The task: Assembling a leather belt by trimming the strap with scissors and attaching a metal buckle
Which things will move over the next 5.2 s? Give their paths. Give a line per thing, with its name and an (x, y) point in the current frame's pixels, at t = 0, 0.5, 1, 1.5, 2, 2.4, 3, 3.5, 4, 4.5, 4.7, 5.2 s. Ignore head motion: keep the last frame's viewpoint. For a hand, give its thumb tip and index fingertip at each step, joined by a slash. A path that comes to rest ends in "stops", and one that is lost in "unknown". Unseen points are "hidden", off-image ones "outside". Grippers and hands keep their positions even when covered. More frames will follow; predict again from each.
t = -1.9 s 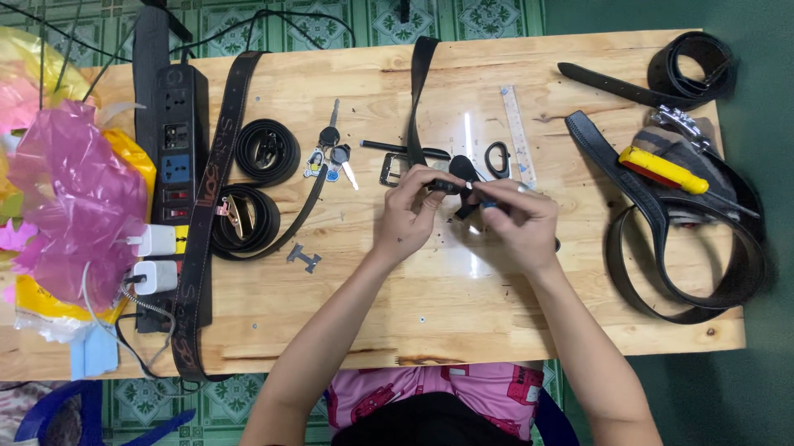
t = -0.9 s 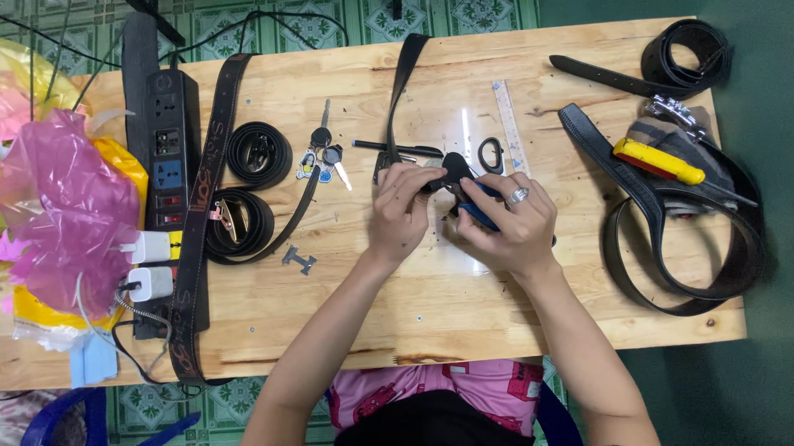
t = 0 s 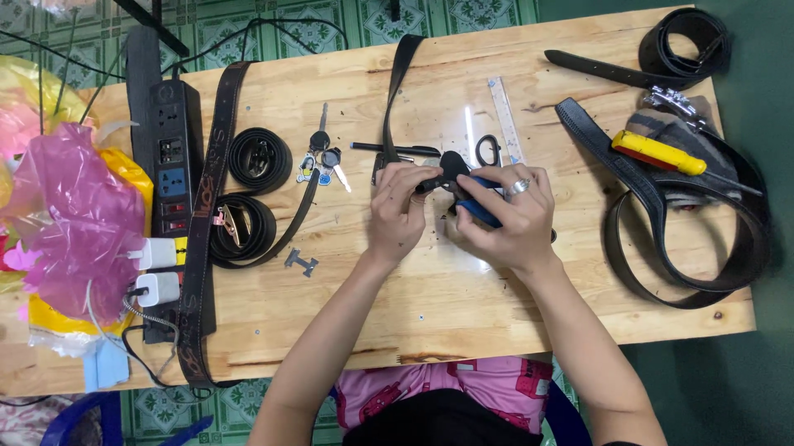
black leather belt strap: (391, 109) (387, 114) (367, 111) (350, 113) (341, 131) (333, 128) (336, 131) (348, 120) (382, 132) (426, 142) (427, 144) (480, 119)
blue-handled cutting pliers: (478, 202) (475, 205) (476, 205) (458, 207) (454, 211) (448, 207) (436, 216) (472, 202) (500, 197) (494, 184) (503, 181) (549, 184)
left hand: (431, 185)/(440, 174) (432, 188)/(440, 175) (422, 182)/(424, 168) (422, 197)/(411, 171) (422, 227)/(393, 217) (421, 219)/(395, 192) (403, 199)/(403, 194) (420, 204)/(415, 190) (450, 228)/(445, 230) (484, 281)/(477, 276) (471, 288)/(476, 280) (499, 273)/(481, 215)
right hand: (459, 201)/(458, 183) (459, 203)/(458, 186) (460, 196)/(464, 171) (449, 198)/(453, 176) (442, 200)/(450, 178) (437, 205)/(446, 182) (424, 212)/(419, 198) (467, 193)/(464, 170) (473, 192)/(473, 181) (464, 203)/(476, 189) (473, 199)/(486, 184) (512, 166)/(529, 175)

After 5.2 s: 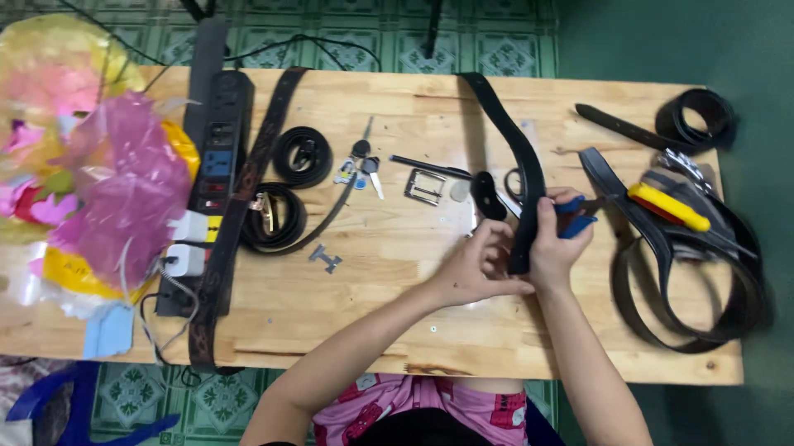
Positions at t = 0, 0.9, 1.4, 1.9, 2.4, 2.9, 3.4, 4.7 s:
black leather belt strap: (521, 149) (491, 142) (471, 137) (472, 132) (469, 130) (476, 133) (481, 138) (470, 140)
blue-handled cutting pliers: (576, 216) (530, 212) (513, 230) (515, 226) (513, 226) (515, 219) (519, 227) (515, 221)
left hand: (524, 291)/(509, 236) (517, 253)/(511, 243) (485, 213)/(470, 206) (480, 205)/(482, 191) (478, 207)/(485, 193) (483, 205)/(485, 182) (489, 218)/(471, 192) (467, 202)/(465, 204)
right hand: (543, 196)/(558, 205) (510, 200)/(501, 197) (496, 225)/(502, 192) (501, 223)/(515, 194) (502, 218)/(514, 199) (503, 219)/(505, 200) (491, 220)/(506, 202) (503, 222)/(496, 210)

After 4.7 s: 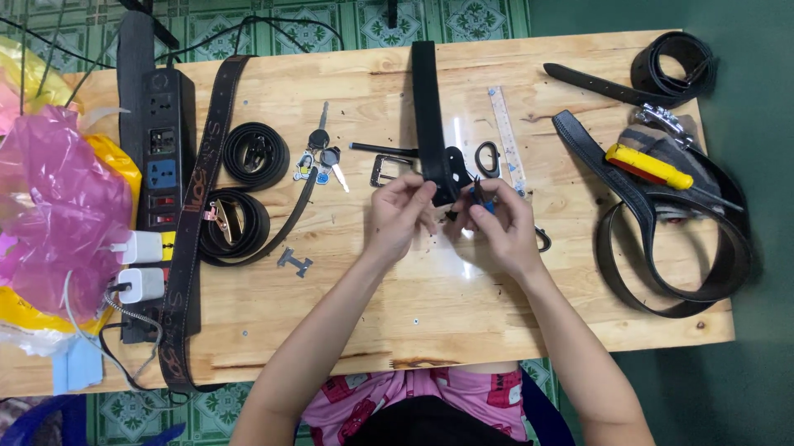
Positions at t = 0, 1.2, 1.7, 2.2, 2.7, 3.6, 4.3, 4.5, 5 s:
black leather belt strap: (428, 118) (443, 115) (447, 115) (447, 116) (439, 115) (455, 121) (437, 121) (437, 121) (418, 121)
blue-handled cutting pliers: (484, 202) (466, 228) (467, 229) (473, 230) (475, 210) (497, 198) (495, 204) (511, 194) (501, 196)
left hand: (432, 187)/(432, 188) (439, 190)/(438, 168) (440, 190)/(444, 170) (440, 191)/(450, 175) (436, 189)/(436, 169) (459, 208)/(455, 203) (452, 201)/(439, 191) (465, 210)/(456, 172) (464, 230)/(458, 201)
right hand: (471, 205)/(464, 192) (465, 205)/(439, 232) (466, 200)/(443, 233) (465, 196)/(451, 234) (473, 206)/(451, 203) (479, 193)/(491, 166) (466, 202)/(473, 193) (487, 195)/(487, 180) (480, 198)/(478, 180)

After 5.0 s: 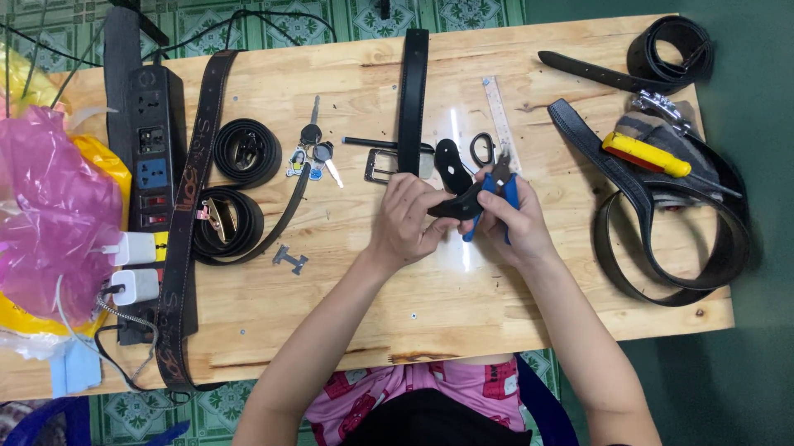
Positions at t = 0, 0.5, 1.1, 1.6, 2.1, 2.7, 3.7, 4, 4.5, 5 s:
blue-handled cutting pliers: (498, 188) (504, 188) (547, 163) (536, 184) (552, 175) stops
small black leather piece with holes: (452, 165) (452, 165) (452, 165) (452, 165) (452, 165) (452, 165) (455, 165) (452, 177) (465, 178) (465, 178)
left hand: (460, 225)/(453, 195) (457, 215)/(451, 196) (427, 195)/(429, 191) (409, 185)/(418, 195) (420, 191)/(421, 202) (409, 181)/(410, 172) (445, 191)/(443, 188) (425, 180)/(424, 175) (420, 175)/(417, 178) (423, 177)/(420, 162)
right hand: (476, 192)/(473, 174) (467, 212)/(482, 175) (531, 160)/(547, 139) (509, 188)/(513, 175) outside (466, 208)/(472, 199) (450, 201)/(455, 190) (439, 213)/(439, 209) (383, 286)/(380, 279) (407, 260)/(405, 254)

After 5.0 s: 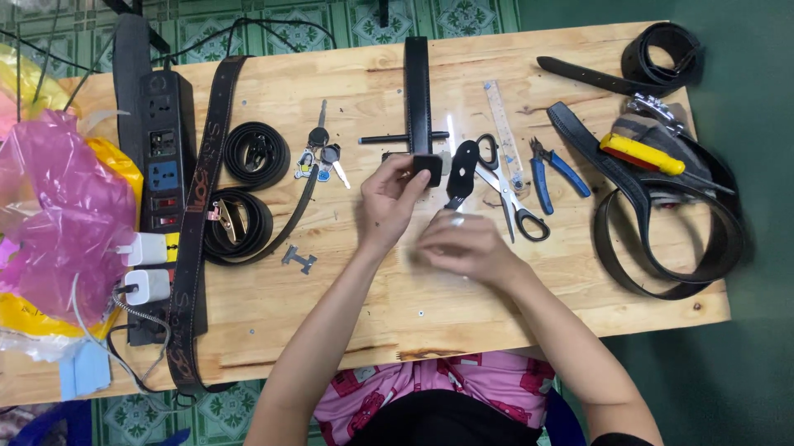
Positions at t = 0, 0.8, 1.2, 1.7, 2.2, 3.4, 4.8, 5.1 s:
black leather belt strap: (418, 107) (434, 115) (433, 115) (434, 115) (434, 114) (440, 117) stops
left hand: (432, 174)/(429, 159) (431, 181)/(429, 175) (443, 186)/(441, 177) (445, 188)/(444, 177) (449, 190)/(449, 180) (452, 196)/(467, 194) (450, 196)/(442, 173) (448, 198)/(436, 165)
right hand: (418, 254)/(416, 248) (452, 207)/(461, 202) (450, 210)/(457, 204) (457, 200)/(458, 199) (454, 199)/(456, 194) (459, 193)/(460, 185) (461, 196)/(465, 187) (459, 197)/(473, 170)

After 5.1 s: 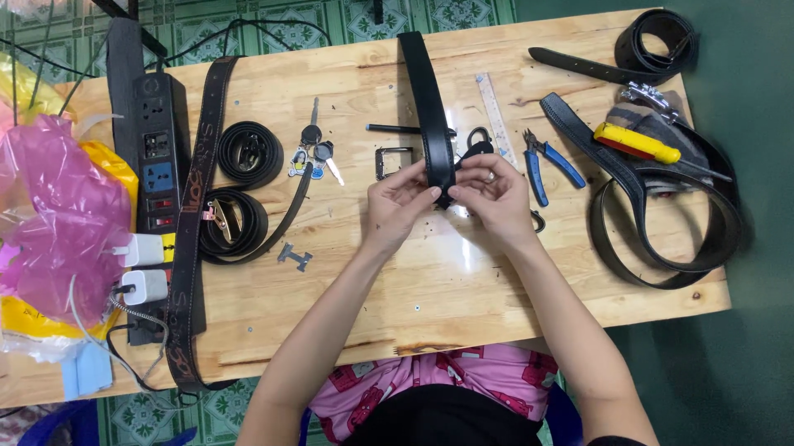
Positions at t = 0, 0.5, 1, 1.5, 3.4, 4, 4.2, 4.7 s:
black leather belt strap: (429, 111) (429, 112) (430, 111) (431, 120) (721, 263) outside outside (355, 364)
left hand: (440, 192)/(428, 159) (444, 199)/(441, 182) (443, 199)/(443, 185) (450, 203)/(446, 191) outside outside outside outside
right hand: (451, 190)/(464, 162) (448, 201)/(451, 177) (452, 200)/(457, 182) (456, 203)/(458, 183) unknown

